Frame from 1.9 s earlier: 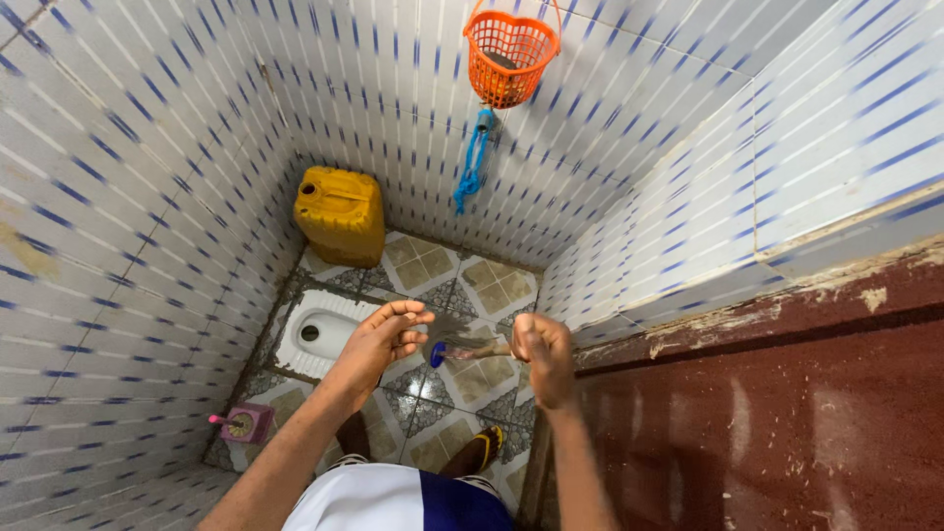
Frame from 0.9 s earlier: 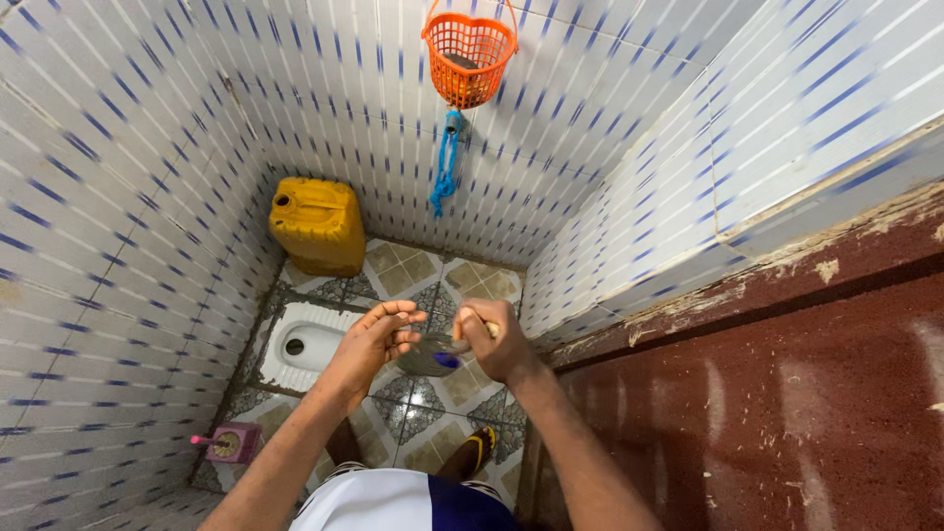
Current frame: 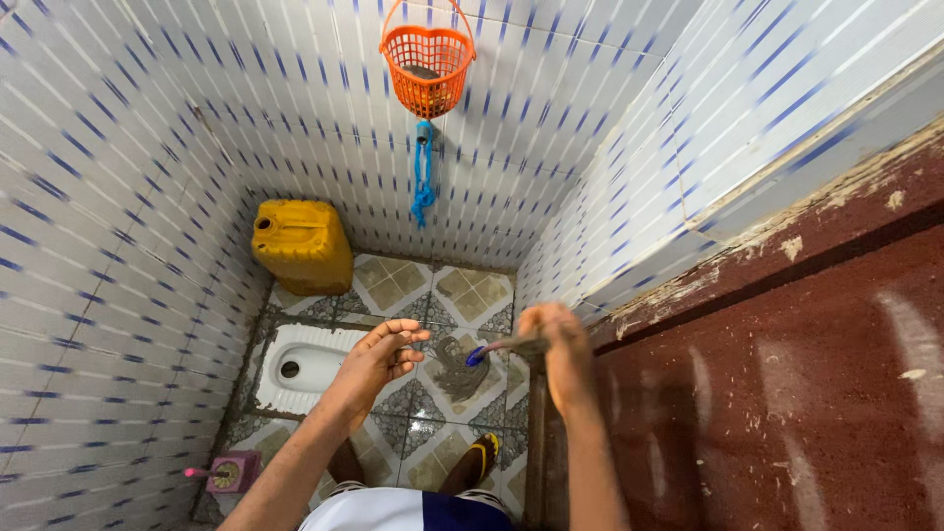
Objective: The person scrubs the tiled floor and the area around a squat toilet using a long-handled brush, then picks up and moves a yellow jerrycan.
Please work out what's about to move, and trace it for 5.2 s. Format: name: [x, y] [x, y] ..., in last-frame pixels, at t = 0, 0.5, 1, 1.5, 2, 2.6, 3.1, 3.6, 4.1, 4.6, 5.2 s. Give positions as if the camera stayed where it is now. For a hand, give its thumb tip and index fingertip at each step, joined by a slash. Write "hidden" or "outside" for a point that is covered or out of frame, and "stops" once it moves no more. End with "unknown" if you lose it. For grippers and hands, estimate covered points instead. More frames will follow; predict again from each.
long-handled mop with blue socket: [493, 348] [503, 344] [489, 346] [490, 345] [486, 347] [489, 345] [461, 339] [459, 336] [429, 335] [414, 343] [418, 329]
left hand: [401, 332]/[416, 328] [403, 335]/[418, 329] [398, 334]/[413, 330] [397, 324]/[410, 318] [398, 332]/[413, 327] [399, 334]/[415, 327] [396, 337]/[412, 332] [384, 343]/[397, 336] [383, 341]/[398, 336] [385, 337]/[404, 333] [393, 336]/[407, 331]
right hand: [545, 315]/[536, 338] [587, 307]/[576, 318] [557, 303]/[543, 326] [568, 296]/[558, 301] [574, 295]/[561, 305] [580, 301]/[574, 289] [495, 325]/[484, 289] [506, 303]/[496, 283] [440, 346]/[413, 323] [421, 319]/[410, 339] [423, 317]/[440, 339]

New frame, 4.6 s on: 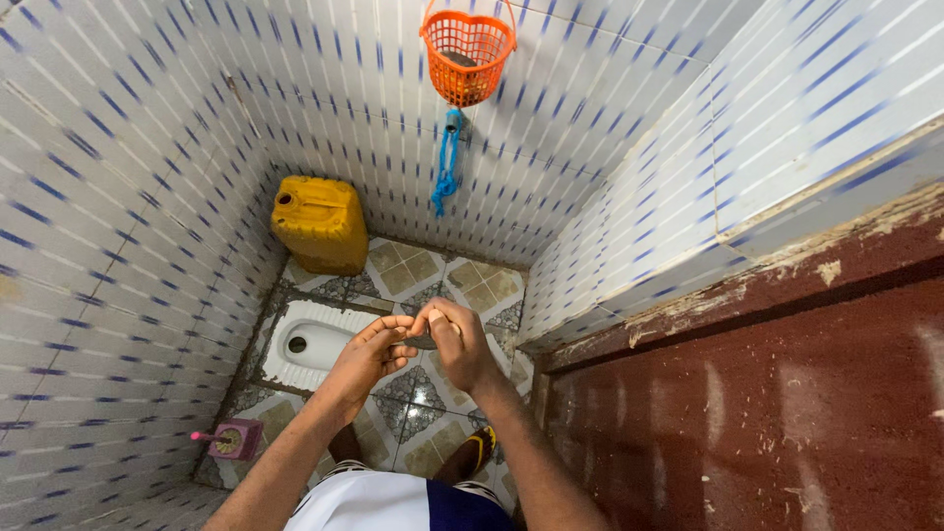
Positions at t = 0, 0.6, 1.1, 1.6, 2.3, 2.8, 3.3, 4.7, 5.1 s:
long-handled mop with blue socket: [425, 338] [429, 323] [511, 332] [528, 324] [457, 285] [456, 274] [445, 282] [439, 294] [488, 310]
left hand: [394, 329]/[413, 326] [402, 328]/[416, 324] [399, 326]/[412, 323] [389, 311]/[403, 308] [363, 287]/[379, 285] [370, 266]/[385, 263] [381, 262]/[396, 261] [394, 272]/[409, 267] [390, 284]/[404, 282]
right hand: [434, 314]/[420, 333] [434, 312]/[450, 335] [535, 299]/[531, 309] [601, 297]/[605, 318] [474, 275]/[490, 289] [513, 227]/[505, 251] [477, 244]/[469, 255] [449, 258]/[460, 284] [526, 269]/[522, 287]

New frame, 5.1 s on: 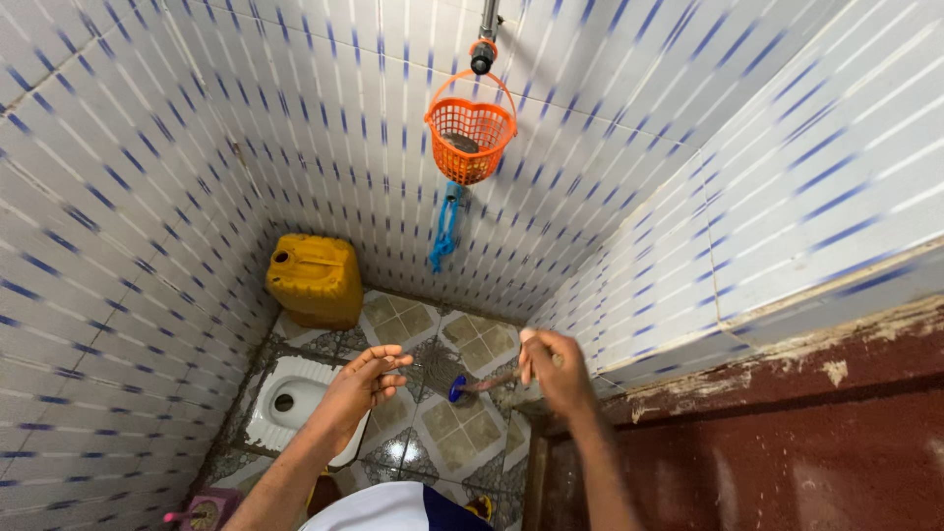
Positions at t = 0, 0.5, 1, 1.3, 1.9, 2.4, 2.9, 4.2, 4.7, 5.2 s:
long-handled mop with blue socket: [487, 383] [489, 386] [478, 373] [486, 370] [467, 363] [443, 368] [487, 381] [470, 394] [482, 383] [467, 376]
left hand: [387, 358]/[401, 354] [406, 358]/[420, 354] [394, 354]/[412, 350] [390, 352]/[405, 347] [393, 353]/[407, 348] [403, 353]/[415, 347] [394, 357]/[410, 354] [401, 351]/[416, 348] stops
right hand: [525, 340]/[521, 358] [556, 359]/[545, 370] [527, 349]/[508, 333] [574, 329]/[555, 334] [515, 329]/[501, 347] [466, 322]/[457, 338] [493, 338]/[496, 360] [505, 359]/[513, 379] [557, 325]/[542, 337] [523, 331]/[518, 314]

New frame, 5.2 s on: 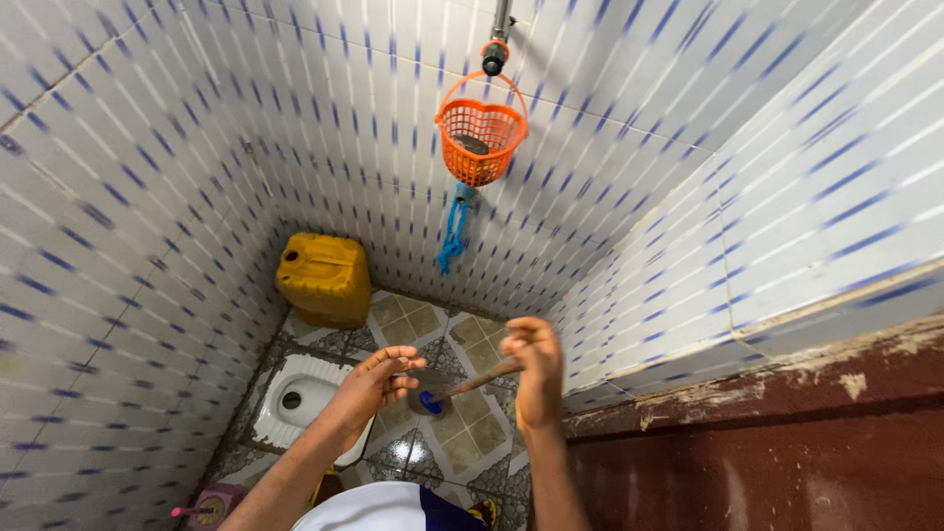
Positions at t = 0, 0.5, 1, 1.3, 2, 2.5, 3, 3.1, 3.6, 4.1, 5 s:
long-handled mop with blue socket: [465, 385] [440, 384] [432, 384] [441, 377] [409, 335] [433, 351] [425, 376] [430, 382] [457, 379] [441, 368] [450, 370]
left hand: [402, 359]/[415, 355] [390, 361]/[405, 356] [387, 359]/[401, 354] [379, 354]/[394, 349] [360, 358]/[378, 353] [396, 352]/[410, 347] [512, 367]/[514, 335] [510, 352]/[514, 345] [494, 299]/[499, 306] [479, 296]/[480, 317] [481, 315]/[495, 324]
right hand: [523, 341]/[519, 323] [480, 355]/[469, 337] [476, 344]/[470, 358] [501, 318]/[497, 346] [449, 273]/[437, 292] [452, 299]/[457, 330] [483, 338]/[473, 342] [498, 345]/[469, 339] [539, 355]/[528, 346] stops

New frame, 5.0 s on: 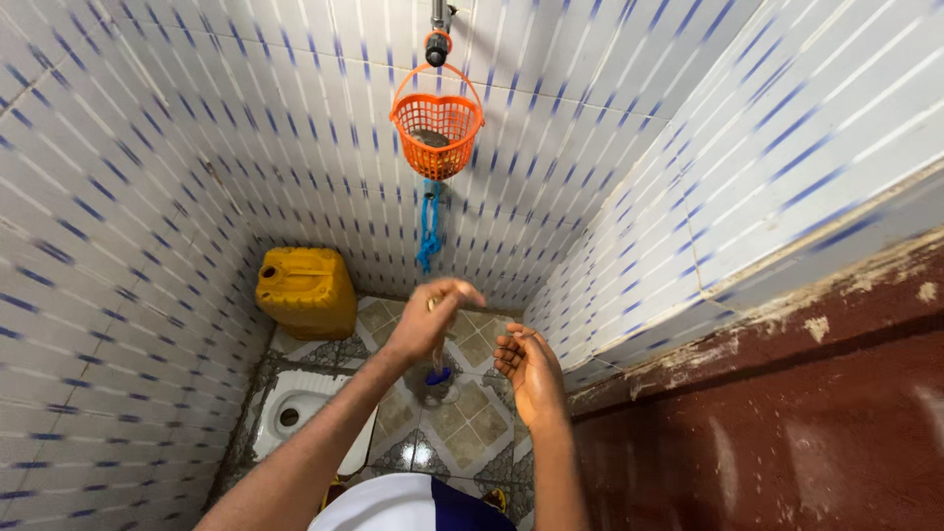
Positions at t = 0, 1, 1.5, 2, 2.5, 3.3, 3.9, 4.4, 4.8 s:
long-handled mop with blue socket: [438, 354] [438, 355] [498, 352] [478, 347] [409, 341] [382, 335] [229, 331] [222, 400] [172, 397]
left hand: [460, 296]/[476, 304] [473, 291]/[479, 292] [518, 363]/[529, 369] [480, 340]/[490, 354] [339, 309]/[349, 293] [264, 355]/[276, 338] [6, 377]/[26, 360] outside outside
right hand: [523, 334]/[511, 329] [515, 335]/[504, 333] [469, 374]/[471, 353] [447, 344]/[439, 333] [390, 337]/[395, 337] [304, 332]/[312, 338] outside/[2, 356] [19, 408]/[75, 400] outside

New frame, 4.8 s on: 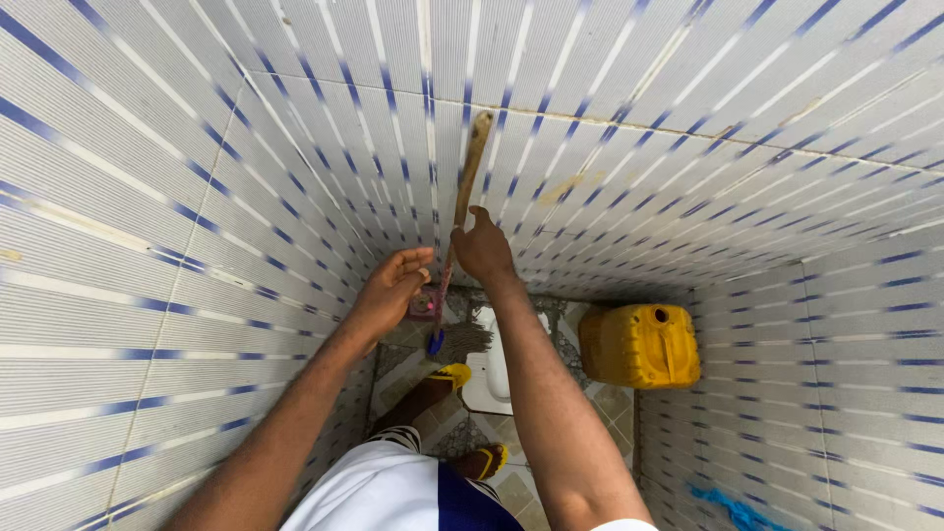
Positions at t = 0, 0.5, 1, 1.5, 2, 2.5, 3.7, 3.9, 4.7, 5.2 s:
long-handled mop with blue socket: [456, 243] [446, 354] [446, 354] [446, 354] [446, 354] [446, 354] [446, 354] [446, 354] [661, 305] [698, 314]
yellow jerrycan: [640, 345] [640, 345] [640, 345] [850, 433] [808, 428] [761, 458] outside stops
left hand: [423, 273]/[426, 253] [540, 323]/[546, 305] [697, 401]/[699, 380] [754, 443]/[755, 419] [732, 451]/[735, 434] [721, 470]/[723, 454] [739, 494]/[746, 480] [697, 446]/[702, 433] [659, 282]/[647, 250] [693, 290]/[700, 277]
right hand: [456, 229]/[475, 207] [580, 317]/[581, 301] [706, 414]/[708, 409] [746, 422]/[769, 417] [723, 428]/[736, 435] [696, 465]/[706, 473] [708, 488]/[708, 481] [698, 462]/[696, 453] [662, 294]/[675, 263] [726, 276]/[712, 274]

